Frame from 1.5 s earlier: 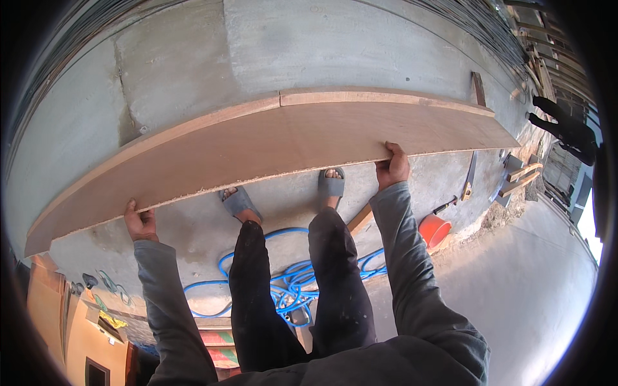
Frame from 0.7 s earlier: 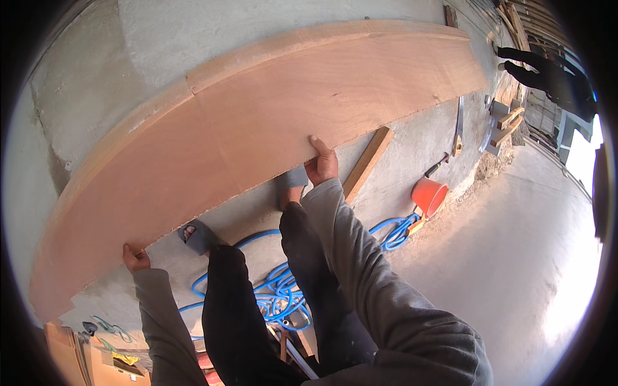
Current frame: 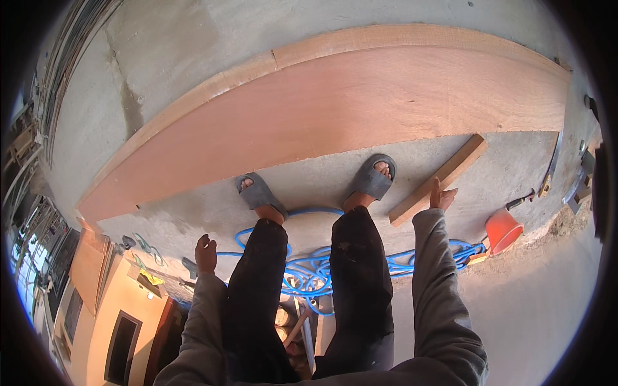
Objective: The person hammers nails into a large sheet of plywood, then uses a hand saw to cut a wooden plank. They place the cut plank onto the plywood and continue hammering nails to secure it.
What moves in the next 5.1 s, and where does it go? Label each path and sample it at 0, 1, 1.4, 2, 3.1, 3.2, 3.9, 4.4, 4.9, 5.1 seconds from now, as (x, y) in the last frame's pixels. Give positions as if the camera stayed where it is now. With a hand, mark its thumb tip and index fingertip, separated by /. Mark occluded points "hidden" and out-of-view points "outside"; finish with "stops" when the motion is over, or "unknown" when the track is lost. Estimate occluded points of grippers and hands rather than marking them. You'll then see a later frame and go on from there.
short wooden plank: (437, 179) (340, 273) (313, 349) (134, 318) (493, 293) (501, 289) (489, 283) (408, 281) (273, 181) (277, 95)
orange bucket of nails: (503, 232) (503, 232) (503, 232) (503, 232) (484, 232) (476, 234) stops
claw hammer with black and yellow grip: (520, 201) (520, 201) (520, 201) (520, 201) (520, 201) (520, 201) (516, 199) (513, 213) (459, 177) (439, 129)
left hand: (212, 240)/(206, 233) (378, 309)/(358, 277) (292, 334)/(300, 302) (54, 285)/(84, 245) (448, 311)/(443, 290) (456, 308)/(450, 288) (446, 313)/(444, 288) (383, 304)/(369, 278) (281, 194)/(273, 149) (280, 111)/(276, 74)
right hand: (429, 175)/(451, 185) (362, 328)/(383, 286) (376, 382)/(401, 364) (410, 349)/(413, 340) (467, 237)/(468, 233) (459, 243)/(461, 237) (502, 200)/(503, 204) (501, 227)/(501, 226) (462, 213)/(469, 202) (447, 162)/(455, 152)

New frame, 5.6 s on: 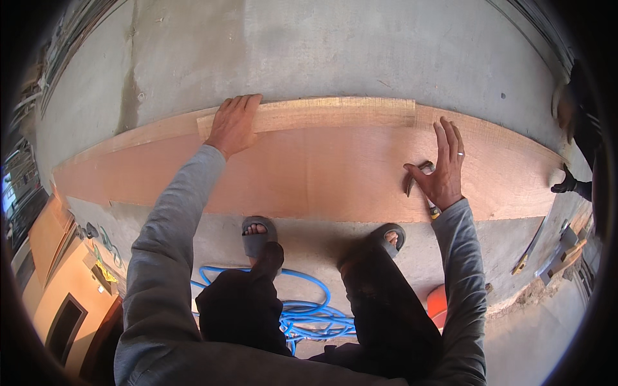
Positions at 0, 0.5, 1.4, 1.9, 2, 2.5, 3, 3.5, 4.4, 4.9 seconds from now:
short wooden plank: (304, 113) (312, 109) (278, 87) (318, 103) stops
steel nail: hidden hidden hidden hidden hidden hidden (419, 292) (449, 287) (386, 95) (399, 108)
left hand: (263, 129)/(259, 96) (272, 125)/(263, 99) (246, 112)/(250, 70) (366, 76)/(392, 44) (403, 99)/(433, 74) (435, 161)/(469, 153) (422, 156)/(452, 146) (429, 282)/(434, 279) (376, 88)/(377, 89) (392, 106)/(394, 103)
right hand: (417, 166)/(436, 133) (395, 116)/(391, 89) (433, 307)/(445, 318) (416, 300)/(416, 297) (418, 299)/(418, 295) (414, 291)/(418, 289) (415, 293)/(416, 289) (440, 306)/(435, 298) (425, 224)/(432, 219) (423, 227)/(428, 213)

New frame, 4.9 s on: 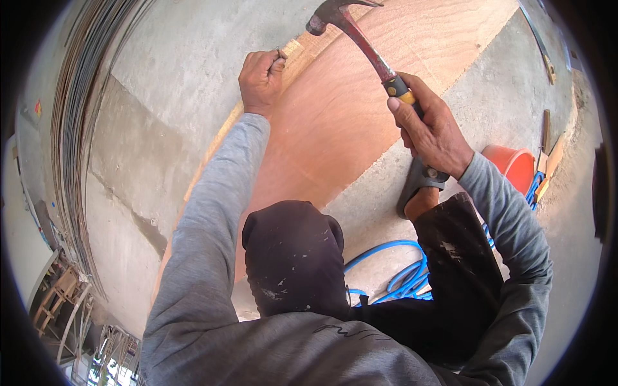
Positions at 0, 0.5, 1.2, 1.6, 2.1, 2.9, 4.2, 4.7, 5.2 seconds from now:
short wooden plank: (236, 116) (236, 116) (236, 116) (236, 116) (240, 122) (238, 124) (239, 128) (237, 124) (238, 123)
claw hammer with black and yellow grip: (393, 85) (369, 100) (388, 86) (355, 105) (345, 112) (446, 73) (444, 96) (337, 120) (351, 103)
left hand: (283, 59)/(281, 56) (291, 61)/(288, 56) (286, 61)/(287, 57) (277, 61)/(276, 49) (265, 114)/(244, 96) (269, 112)/(247, 99) (266, 121)/(251, 105) (263, 115)/(250, 100) (269, 116)/(251, 100)
right hand: (394, 112)/(392, 96) (352, 116)/(359, 93) (371, 102)/(373, 85) (348, 117)/(352, 107) (337, 123)/(346, 111) (399, 94)/(402, 79) (406, 100)/(392, 96) (343, 108)/(349, 117) (348, 106)/(354, 115)

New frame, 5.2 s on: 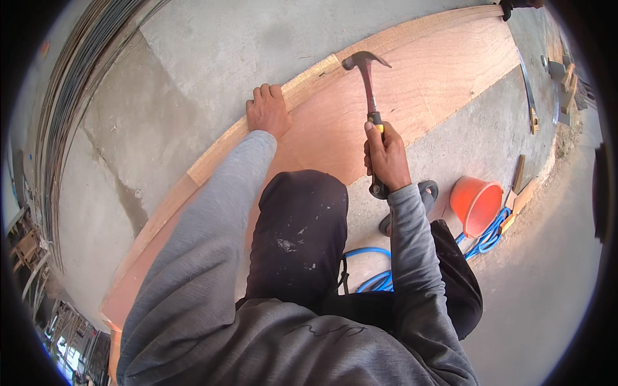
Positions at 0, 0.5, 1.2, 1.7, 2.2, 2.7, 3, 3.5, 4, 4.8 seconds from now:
short wooden plank: (261, 112) (260, 113) (261, 115) (258, 111) (254, 101) (267, 108) stops
claw hammer with black and yellow grip: (374, 118) (422, 95) (349, 127) (400, 147) (387, 191) (387, 191) (387, 191) (387, 191) (386, 189) (354, 145)
steel nail: hidden hidden hidden hidden hidden hidden (486, 206) (425, 180) (269, 114) (270, 103)
left hand: (286, 113)/(276, 95) (286, 113)/(276, 95) (283, 108)/(276, 92) (285, 111)/(273, 92) (260, 100)/(244, 74) (254, 108)/(248, 80) (284, 117)/(284, 99) (414, 177)/(421, 174) (267, 111)/(271, 110) (268, 98)/(269, 94)
right hand: (374, 119)/(373, 128) (398, 108)/(386, 116) (344, 132)/(355, 129) (394, 164)/(403, 156) (459, 207)/(462, 202) (472, 201)/(471, 198) (488, 207)/(486, 205) (424, 181)/(414, 177) (385, 199)/(390, 182) (353, 164)/(355, 148)

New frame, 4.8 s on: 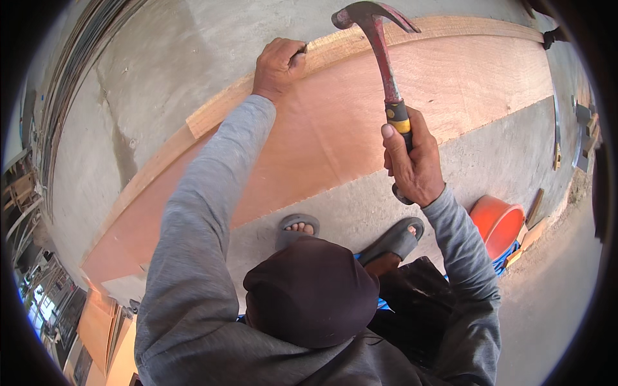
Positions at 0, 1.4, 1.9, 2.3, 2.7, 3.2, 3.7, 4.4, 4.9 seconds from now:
short wooden plank: (295, 64) (283, 80) (283, 79) stops
claw hammer with black and yellow grip: (396, 110) (370, 119) (433, 96) (489, 65) (506, 49) (511, 119) (348, 123) (572, 129) (348, 120)
left hand: (298, 54)/(300, 49) (273, 99)/(266, 81) (270, 100)/(265, 83) (273, 99)/(265, 80) (273, 99)/(265, 79) (271, 98)/(265, 79) (270, 96)/(265, 77) (272, 97)/(266, 77) (276, 96)/(270, 76)
right hand: (390, 136)/(393, 119) (364, 133)/(368, 136) (403, 104)/(399, 108) (429, 83)/(417, 89) (429, 73)/(413, 81) (425, 99)/(416, 93) (352, 119)/(359, 119) (388, 89)/(382, 92) (342, 114)/(352, 106)

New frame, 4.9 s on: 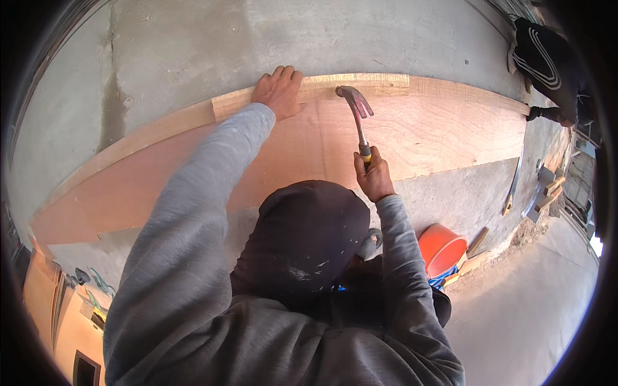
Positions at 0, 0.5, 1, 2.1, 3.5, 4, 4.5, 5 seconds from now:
claw hammer with black and yellow grip: (364, 149) (390, 157) (375, 203) (375, 203) (395, 188) (341, 125) (368, 125) (352, 126)
steel nail: hidden hidden hidden hidden (294, 71) (302, 73) (305, 76) (304, 77)
left hand: (297, 102)/(297, 82) (299, 98)/(293, 72) (275, 88)/(292, 51) (326, 84)/(369, 72) (295, 77)/(296, 74) (300, 79)/(301, 77) (303, 80)/(302, 79) (266, 98)/(258, 73)
right hand: (364, 144)/(371, 139) (381, 172)/(391, 168) (414, 225)/(420, 218) (430, 239)/(432, 233) (386, 196)/(388, 183) (347, 126)/(338, 94) (357, 127)/(352, 92) (356, 129)/(346, 94)

